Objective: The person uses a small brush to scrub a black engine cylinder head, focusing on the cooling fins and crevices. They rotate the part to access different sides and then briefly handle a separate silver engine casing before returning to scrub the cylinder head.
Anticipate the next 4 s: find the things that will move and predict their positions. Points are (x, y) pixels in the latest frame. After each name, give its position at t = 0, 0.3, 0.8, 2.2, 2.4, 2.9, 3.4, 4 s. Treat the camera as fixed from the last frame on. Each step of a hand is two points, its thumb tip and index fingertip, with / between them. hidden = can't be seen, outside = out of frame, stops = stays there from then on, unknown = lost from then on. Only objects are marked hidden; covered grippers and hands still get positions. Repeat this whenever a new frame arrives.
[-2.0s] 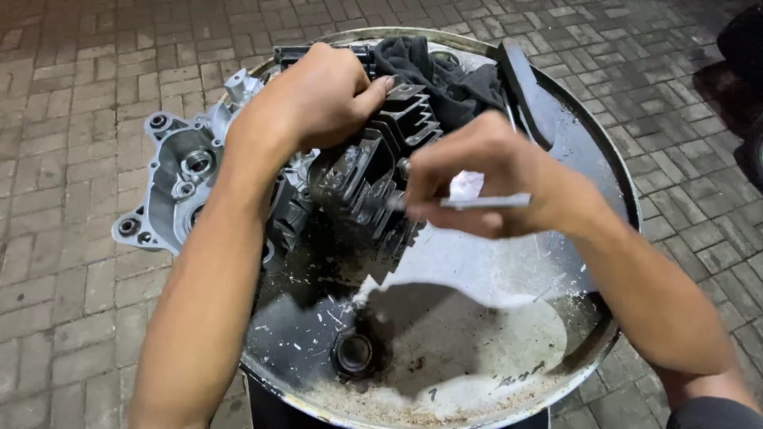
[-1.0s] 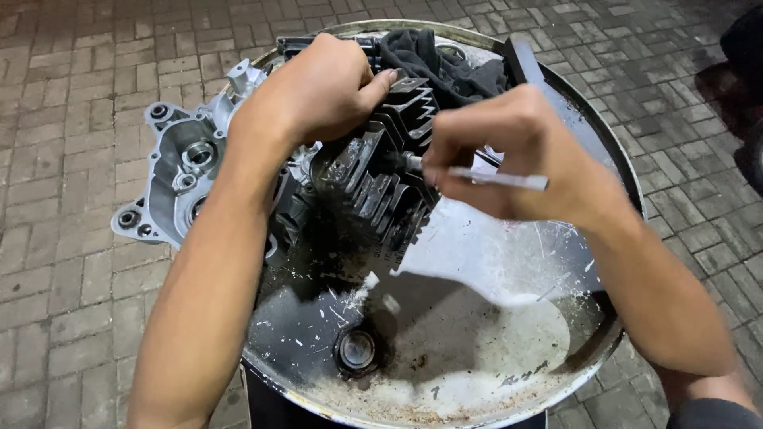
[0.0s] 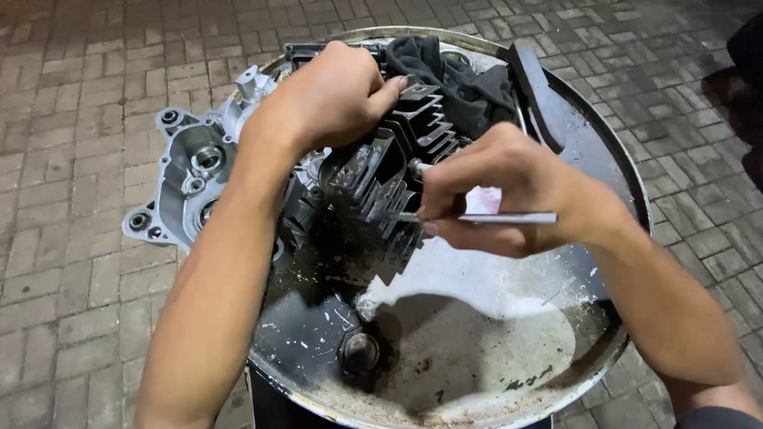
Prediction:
small wire brush with silver handle: (475, 218) (466, 217) (473, 189) (472, 162) (469, 170) (456, 190) (459, 190) (471, 175)
right hand: (427, 225)/(444, 241) (425, 225)/(442, 237) (439, 194)/(440, 209) (414, 164)/(442, 171) (411, 194)/(426, 191) (416, 193)/(429, 199) (416, 192)/(428, 193) (422, 174)/(431, 186)

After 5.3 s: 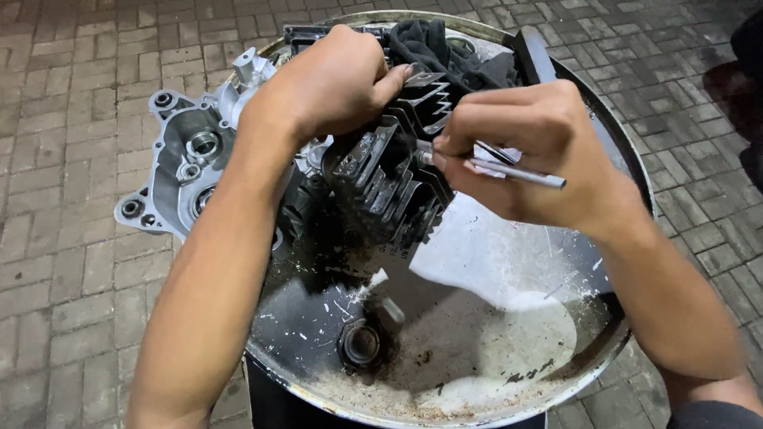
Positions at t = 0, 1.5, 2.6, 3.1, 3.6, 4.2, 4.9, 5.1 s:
small wire brush with silver handle: (489, 166) (494, 154) (486, 169) (486, 184) (464, 201) (479, 162) (464, 200) (459, 195)
right hand: (434, 156)/(453, 168) (438, 150)/(463, 163) (444, 163)/(467, 179) (433, 182)/(440, 199) (426, 200)/(426, 215) (421, 157)/(465, 178) (423, 193)/(433, 212) (419, 184)/(427, 206)

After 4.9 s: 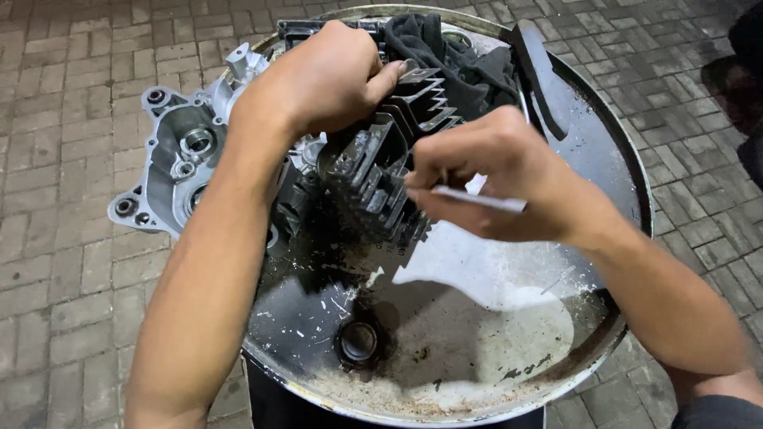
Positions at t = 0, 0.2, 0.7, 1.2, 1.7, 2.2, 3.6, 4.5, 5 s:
black finned cylinder head: (381, 155) (379, 154) (397, 154) (398, 152) (398, 155) (412, 168) (443, 31) (419, 122) (411, 124)
small wire brush with silver handle: (459, 195) (454, 190) (565, 22) (532, 21) (533, 19) (491, 79) (570, 38) outside outside
left hand: (401, 67)/(341, 95) (398, 66)/(338, 100) (407, 62)/(351, 105) (409, 69)/(351, 96) (414, 69)/(356, 101) (433, 85)/(386, 125) outside (432, 102)/(410, 45) (425, 113)/(393, 55)
right hand: (418, 189)/(428, 208) (414, 180)/(422, 202) outside (495, 14)/(470, 5) (486, 12)/(466, 5) (450, 67)/(431, 85) outside/(539, 43) outside outside

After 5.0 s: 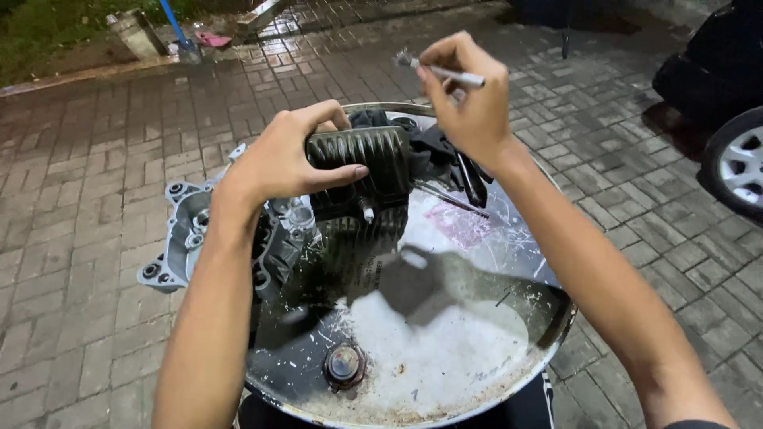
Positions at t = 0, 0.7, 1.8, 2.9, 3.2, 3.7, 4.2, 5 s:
small wire brush with silver handle: (441, 70) (456, 89) (402, 144) (397, 144) (395, 146) (400, 141) (402, 142) (437, 125)
left hand: (366, 172)/(343, 140) (372, 172)/(364, 137) (374, 164)/(352, 140) (370, 163)/(347, 140) (369, 163)/(348, 141) (369, 161)/(345, 140) (371, 163)/(347, 142) (375, 166)/(353, 145)
right hand: (423, 63)/(426, 64) (431, 81)/(430, 94) (376, 143)/(386, 142) (376, 148)/(388, 147) (374, 147)/(391, 150) (377, 143)/(387, 141) (380, 141)/(390, 142) (410, 115)/(409, 117)

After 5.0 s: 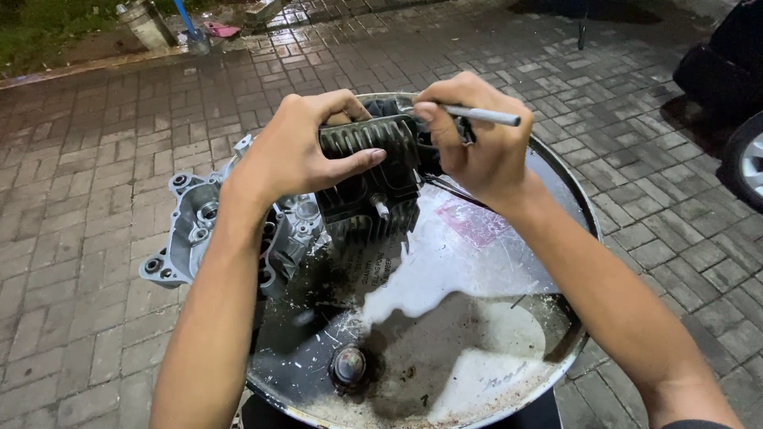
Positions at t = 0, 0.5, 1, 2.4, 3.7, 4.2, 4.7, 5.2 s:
small wire brush with silver handle: (457, 112) (426, 135) (415, 138) stops
right hand: (428, 101)/(426, 104) (394, 128)/(396, 124) (387, 139)/(398, 139) (386, 142)/(397, 141) (385, 140)/(389, 136) (386, 141)/(395, 140) (387, 134)/(387, 141) (386, 135)/(393, 145)

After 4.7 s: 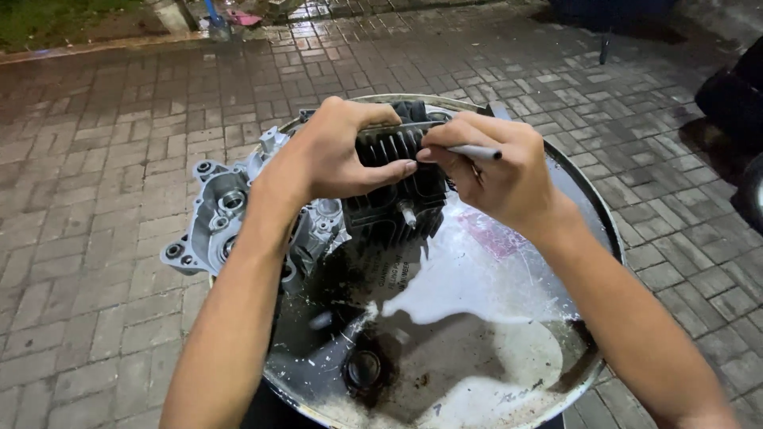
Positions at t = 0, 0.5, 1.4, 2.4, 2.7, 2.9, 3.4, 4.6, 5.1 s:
black finned cylinder head: (397, 185) (396, 184) (399, 186) (401, 184) (402, 183) (401, 183) (402, 184) (420, 117) (444, 133)
small wire brush with silver handle: (459, 149) (454, 148) (459, 157) (441, 160) (440, 159) (450, 162) (473, 108) (506, 102) (532, 94)
left hand: (410, 169)/(404, 143) (413, 168)/(407, 141) (411, 173)/(402, 146) (402, 186)/(407, 131) (404, 182)/(409, 130) (403, 184)/(405, 141) (403, 183)/(402, 132) (412, 113)/(399, 86) (429, 153)/(396, 114)
right hand: (424, 139)/(422, 147) (424, 141)/(429, 150) (421, 139)/(419, 151) (411, 155)/(427, 160) (415, 154)/(426, 162) (420, 151)/(422, 141) (461, 103)/(446, 98) (478, 99)/(486, 122) (499, 119)/(510, 124)

